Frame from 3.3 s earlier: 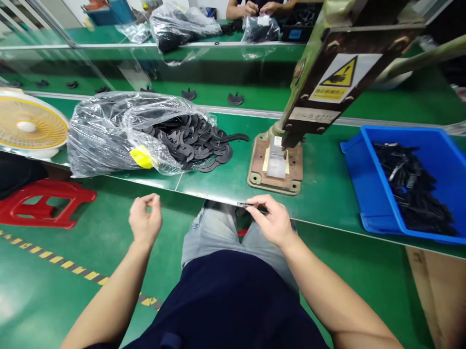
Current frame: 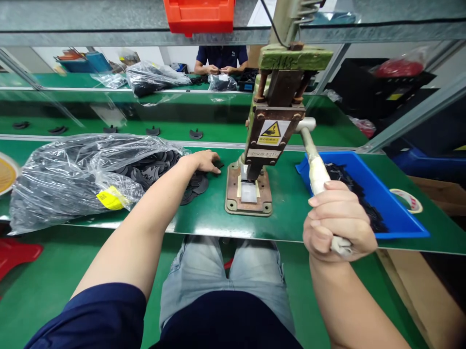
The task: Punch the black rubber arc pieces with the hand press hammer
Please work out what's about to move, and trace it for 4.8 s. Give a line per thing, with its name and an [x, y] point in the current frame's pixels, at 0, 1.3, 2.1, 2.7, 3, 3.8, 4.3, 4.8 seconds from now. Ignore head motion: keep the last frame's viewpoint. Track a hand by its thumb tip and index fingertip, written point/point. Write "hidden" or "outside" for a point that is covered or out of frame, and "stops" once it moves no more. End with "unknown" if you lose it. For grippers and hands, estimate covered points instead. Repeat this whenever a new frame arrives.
black rubber arc piece: [217, 163] [243, 190] [241, 185] [242, 186] [241, 186] [246, 183] stops
black rubber arc piece: hidden hidden hidden hidden hidden [201, 183] [215, 191] [222, 175]
left hand: [220, 174]/[219, 161] [249, 186]/[241, 179] [250, 180]/[241, 179] [251, 181]/[241, 182] [250, 183]/[243, 182] [203, 191]/[192, 186] [213, 187]/[215, 184] [227, 177]/[222, 176]

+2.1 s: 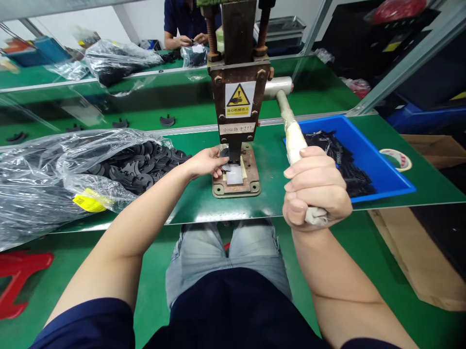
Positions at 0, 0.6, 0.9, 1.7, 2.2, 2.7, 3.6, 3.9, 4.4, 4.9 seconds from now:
tape-wrapped press lever: [295, 139] [294, 138] [293, 134] [288, 138] [284, 140] [283, 141] [284, 140] [281, 140] [279, 138] [355, 17]
black rubber arc piece: hidden hidden hidden [186, 171] [201, 177] [206, 159] [221, 160] [221, 160] [222, 163] [208, 178]
left hand: [234, 160]/[225, 161] [235, 161]/[226, 164] [235, 163]/[229, 164] [189, 179]/[177, 175] [198, 173]/[200, 170] [211, 160]/[205, 160] [229, 159]/[218, 160] [231, 159]/[219, 160] [229, 159]/[218, 161] [214, 166]/[204, 172]
right hand: [290, 202]/[292, 197] [293, 200]/[296, 202] [294, 199]/[297, 202] [293, 199]/[294, 197] [291, 197]/[297, 197] [290, 198]/[296, 197] [292, 200]/[306, 196] [294, 200]/[300, 195] [302, 189]/[310, 185] [276, 149]/[289, 121]

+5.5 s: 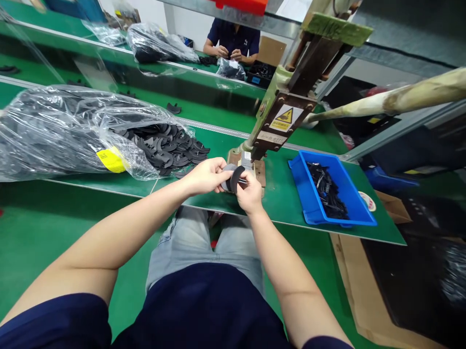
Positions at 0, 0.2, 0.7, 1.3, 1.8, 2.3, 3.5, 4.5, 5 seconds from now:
black rubber arc piece: [241, 179] [240, 182] [239, 185] [235, 178] [234, 183] [246, 172] [235, 159] [226, 106] [216, 111]
black rubber arc piece: [228, 176] [231, 179] [230, 180] [226, 181] [228, 189] [240, 170] [233, 159] [222, 108] [215, 113]
left hand: [242, 173]/[226, 174] [242, 177]/[229, 178] [243, 179]/[229, 179] [235, 183]/[225, 186] [235, 180]/[224, 178] [247, 163]/[235, 166] [238, 155]/[228, 154] [222, 106]/[218, 107] [208, 112]/[207, 113]

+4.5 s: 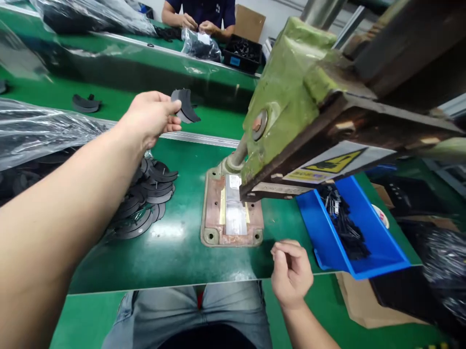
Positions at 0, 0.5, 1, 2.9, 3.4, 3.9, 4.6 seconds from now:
black rubber arc piece: [187, 105] [169, 115] stops
black rubber arc piece: [181, 109] [168, 118] stops
black rubber arc piece: hidden hidden hidden [189, 207] [187, 220] [183, 214] [187, 216]
left hand: [181, 104]/[173, 107] [168, 111]/[166, 112] unknown

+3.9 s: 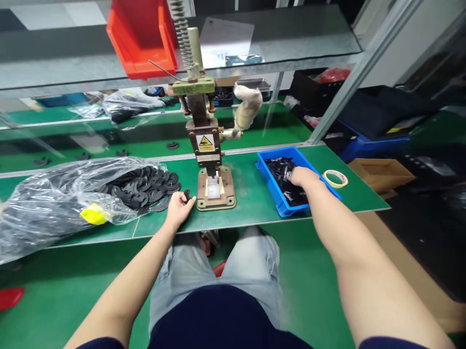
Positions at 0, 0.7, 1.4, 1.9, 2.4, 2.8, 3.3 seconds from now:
tape-wrapped press lever: [245, 111] [245, 111] [245, 111] [245, 111] [245, 111] [245, 111] [238, 139]
thin black strip: hidden [230, 203] [210, 218] [205, 205] [199, 204] [209, 179] [211, 179]
left hand: [194, 198]/[184, 201] [191, 201]/[187, 198] [203, 222]/[199, 213] [205, 207]/[201, 204] [198, 205]/[201, 202] [204, 182]/[207, 183] [207, 182]/[212, 183]
right hand: [285, 176]/[292, 173] [229, 207]/[226, 200] [210, 221]/[206, 214] [206, 213]/[200, 194] [207, 219]/[202, 199] [263, 138]/[268, 102] [224, 148]/[235, 155]

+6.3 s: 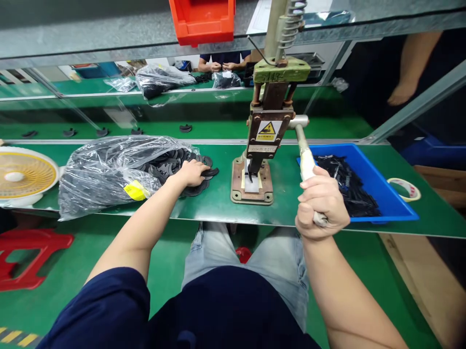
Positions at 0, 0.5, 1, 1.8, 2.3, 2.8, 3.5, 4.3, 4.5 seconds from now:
tape-wrapped press lever: [307, 163] [307, 164] [306, 163] [306, 163] [306, 164] [305, 164] [368, 96] [367, 102] [367, 102]
black rubber arc piece: [250, 175] [250, 175] [250, 175] [250, 175] [250, 175] [250, 175] [248, 175] [259, 208] [253, 207]
black rubber arc piece: [210, 173] [214, 169] [222, 166] [240, 169] [241, 172] [241, 172] [240, 177] [244, 208] [241, 206]
left hand: [204, 178]/[210, 169] [218, 176]/[215, 168] [224, 171]/[222, 167] [247, 172]/[239, 174] [246, 172]/[238, 174] [247, 173]/[238, 173] [247, 172]/[238, 175] [252, 206]/[242, 208] [249, 204]/[239, 207]
right hand: [297, 203]/[302, 209] [298, 203]/[302, 209] [299, 202]/[303, 210] [301, 205]/[302, 209] [302, 206]/[301, 209] [302, 204]/[305, 209] [368, 122]/[431, 47] [250, 211]/[252, 208] [251, 212]/[251, 206]

